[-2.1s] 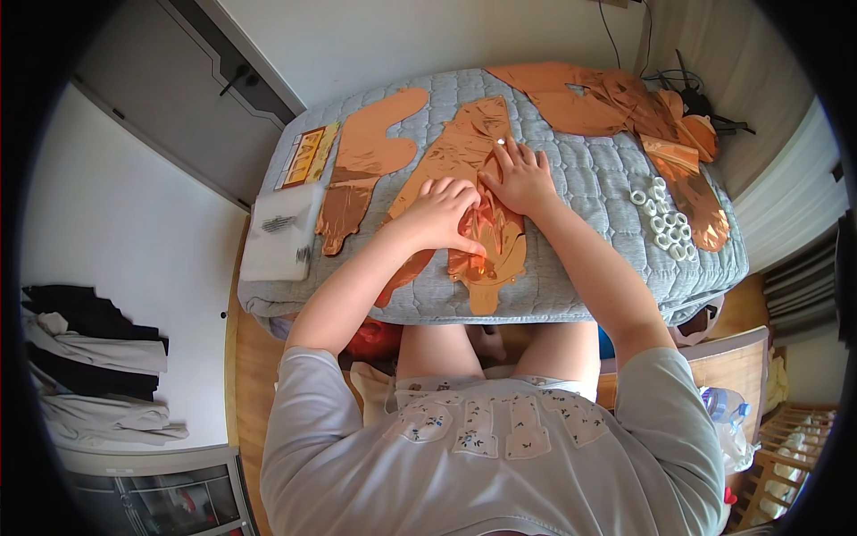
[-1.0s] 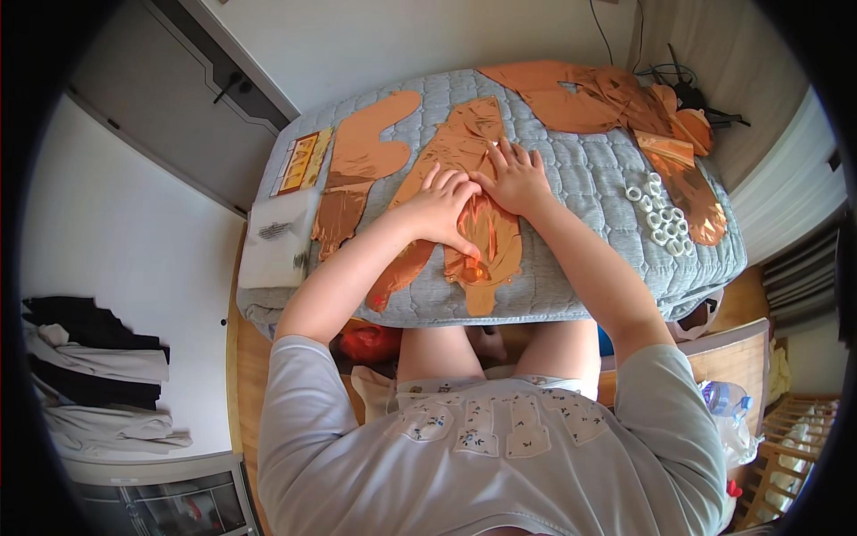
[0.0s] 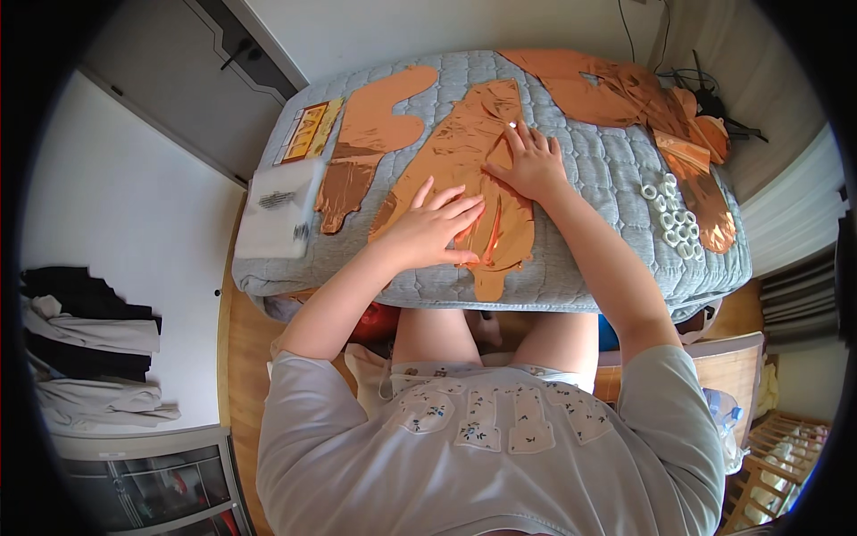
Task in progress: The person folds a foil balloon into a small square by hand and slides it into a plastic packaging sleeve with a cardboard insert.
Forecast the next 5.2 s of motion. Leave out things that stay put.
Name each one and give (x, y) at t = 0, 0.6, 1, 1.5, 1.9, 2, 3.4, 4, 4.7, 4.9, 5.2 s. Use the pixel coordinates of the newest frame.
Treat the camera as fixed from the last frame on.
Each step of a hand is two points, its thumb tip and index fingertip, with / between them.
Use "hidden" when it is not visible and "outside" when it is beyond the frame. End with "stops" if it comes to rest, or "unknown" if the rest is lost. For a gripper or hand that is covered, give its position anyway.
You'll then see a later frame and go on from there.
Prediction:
copper foil letter A balloon: (471, 172) (458, 177) (462, 178) (490, 172) (491, 179) (496, 180) (504, 184) (502, 181) (493, 176) stops
left hand: (473, 260)/(478, 203) (383, 238)/(368, 220) (379, 230)/(373, 228) (501, 219)/(500, 202) (470, 166)/(466, 134) (483, 186)/(477, 140) (495, 198)/(486, 148) (490, 189)/(491, 146) (463, 153)/(470, 126) (460, 155)/(469, 129) (461, 156)/(472, 122)
right hand: (484, 167)/(510, 123) (485, 168)/(511, 125) (486, 168)/(510, 126) (513, 157)/(513, 125) (514, 154)/(511, 125) (516, 156)/(510, 126) (515, 153)/(515, 135) (477, 242)/(464, 215) (471, 241)/(460, 215) stops

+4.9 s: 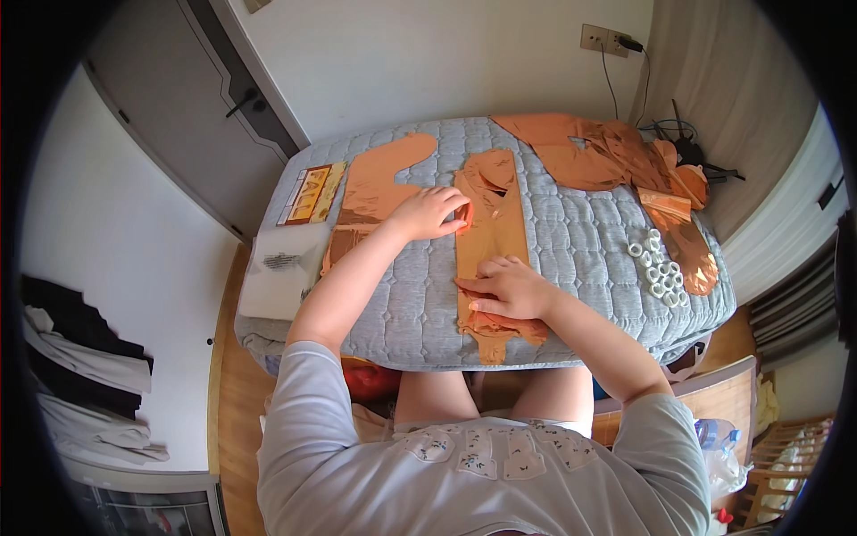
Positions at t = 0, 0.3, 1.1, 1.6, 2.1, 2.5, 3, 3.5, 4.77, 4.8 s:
copper foil letter A balloon: (493, 244) (494, 242) (496, 244) (505, 257) (492, 255) (492, 258) (486, 263) (488, 260) (502, 258) (501, 258)
left hand: (460, 224)/(467, 198) (461, 224)/(471, 191) (488, 261)/(498, 220) (503, 288)/(501, 221) (502, 279)/(502, 216) (489, 254)/(499, 216) (481, 259)/(490, 213) (483, 263)/(496, 220) (511, 277)/(506, 225) (511, 277)/(507, 225)
right hand: (472, 309)/(460, 283) (472, 310)/(461, 284) (474, 303)/(479, 285) (556, 294)/(558, 271) (514, 310)/(503, 280) (501, 318)/(491, 290) (490, 312)/(482, 284) (504, 299)/(499, 283) (522, 330)/(506, 239) (521, 332)/(505, 241)

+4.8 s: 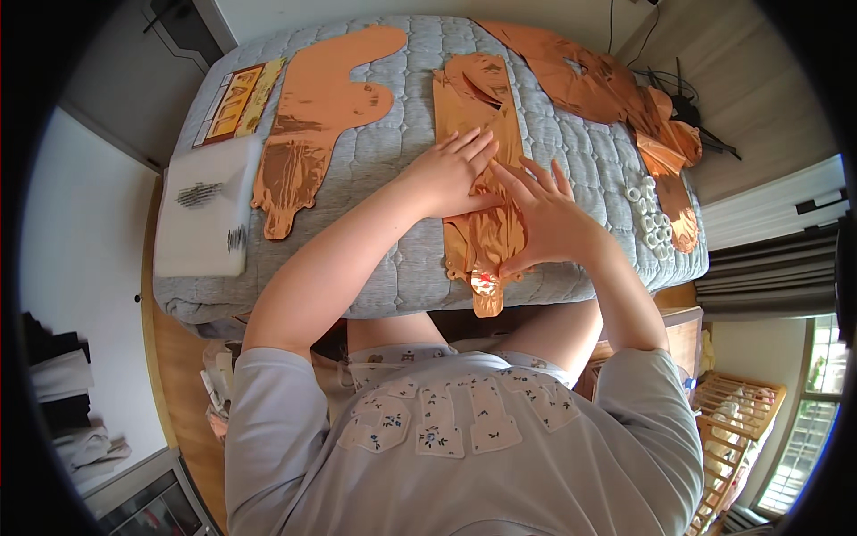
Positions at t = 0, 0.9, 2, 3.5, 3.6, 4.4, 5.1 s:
copper foil letter A balloon: (485, 181) (481, 208) (480, 218) (483, 229) (483, 229) (480, 178) (484, 236)
left hand: (492, 203)/(490, 142) (487, 237)/(491, 172) (491, 235)/(487, 169) (449, 287)/(484, 263) (450, 288)/(484, 263) (458, 249)/(434, 187) (451, 283)/(472, 265)
right hand: (507, 270)/(497, 162) (534, 274)/(514, 240) (517, 290)/(498, 266) (514, 295)/(502, 279) (514, 293)/(503, 276) (501, 223)/(505, 220) (513, 296)/(503, 280)

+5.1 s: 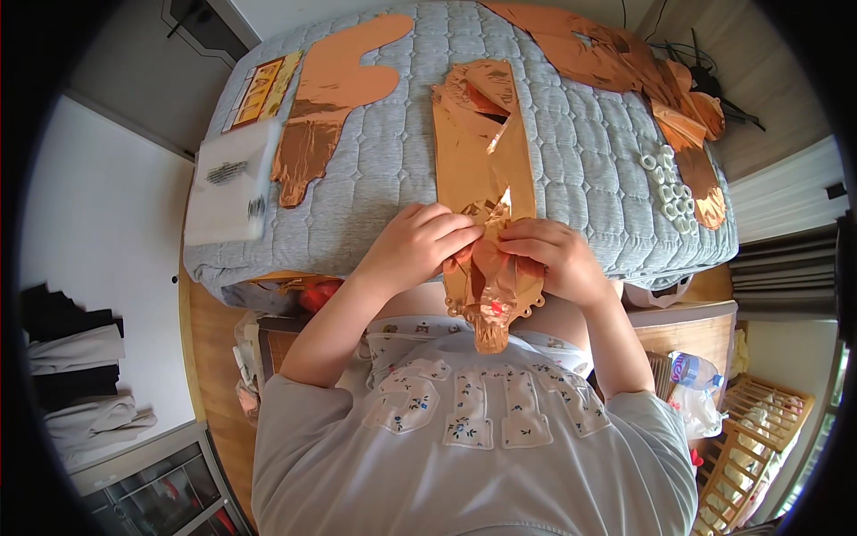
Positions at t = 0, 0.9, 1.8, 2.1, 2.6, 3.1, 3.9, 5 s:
copper foil letter A balloon: (487, 201) (483, 150) stops
left hand: (456, 248)/(476, 229) (461, 220)/(431, 145) (482, 266)/(490, 211) (478, 267)/(491, 214) (481, 277)/(501, 222) (480, 282)/(499, 224) (479, 276)/(474, 231) (452, 251)/(456, 189)
right hand: (520, 264)/(507, 245) (505, 194)/(511, 167) (501, 198)/(507, 173) (523, 207)/(523, 185) (531, 218)/(550, 202) (535, 236)/(526, 217) (498, 272)/(494, 231) (520, 240)/(520, 179)

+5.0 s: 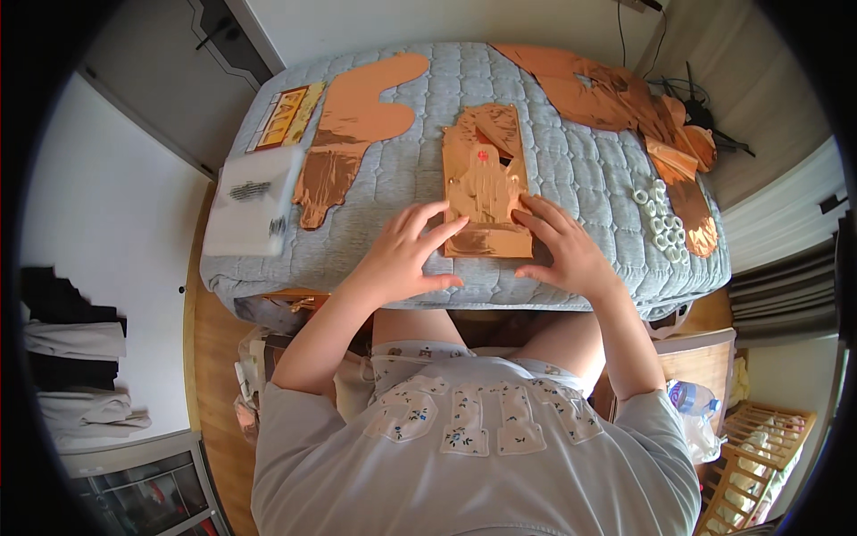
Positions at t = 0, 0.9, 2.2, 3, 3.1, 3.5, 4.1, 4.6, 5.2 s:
copper foil letter A balloon: (486, 185) (489, 216) (488, 214) (489, 180) (493, 181) (487, 176) (487, 197) (486, 223) (487, 208)
left hand: (456, 278)/(462, 222) (459, 298)/(466, 229) (453, 251)/(473, 220) (463, 223)/(462, 213) (465, 212)/(459, 204) (463, 210)/(439, 161) (450, 235)/(454, 196) (441, 254)/(462, 237) (447, 248)/(462, 227)
right hand: (519, 270)/(520, 214) (531, 274)/(517, 235) (522, 258)/(507, 222) (512, 222)/(510, 205) (509, 205)/(511, 194) (504, 190)/(521, 181) (521, 240)/(520, 224) (520, 261)/(513, 244) (518, 243)/(516, 226)

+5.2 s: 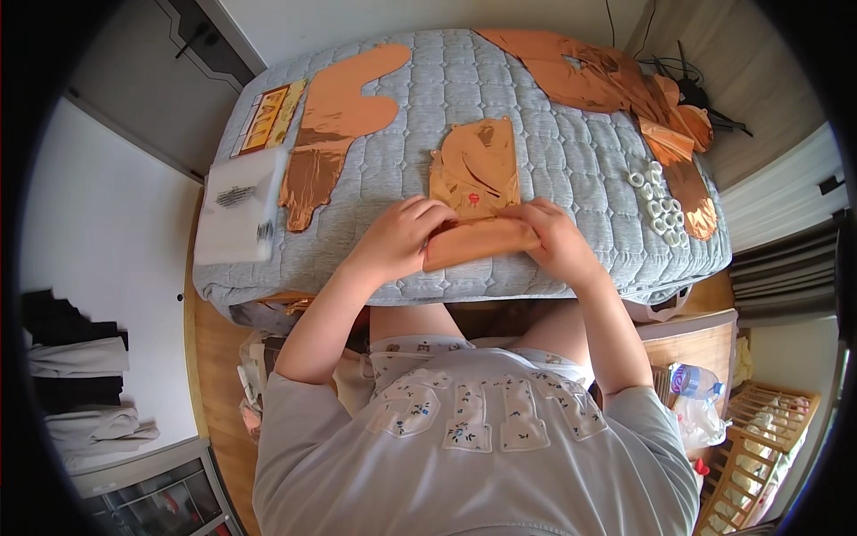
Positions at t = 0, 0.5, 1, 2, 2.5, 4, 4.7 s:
copper foil letter A balloon: (478, 198) (473, 170) (474, 171) (480, 171) (481, 172) (474, 173) (473, 173)
left hand: (439, 242)/(452, 219) (452, 199)/(427, 163) (445, 214)/(430, 153) (480, 214)/(486, 163) (479, 216)/(485, 166) (437, 233)/(458, 155) (435, 234)/(433, 139)
right hand: (512, 233)/(508, 216) (502, 187)/(515, 183) (502, 185)/(516, 176) (521, 204)/(534, 173) (521, 197)/(522, 161) unknown

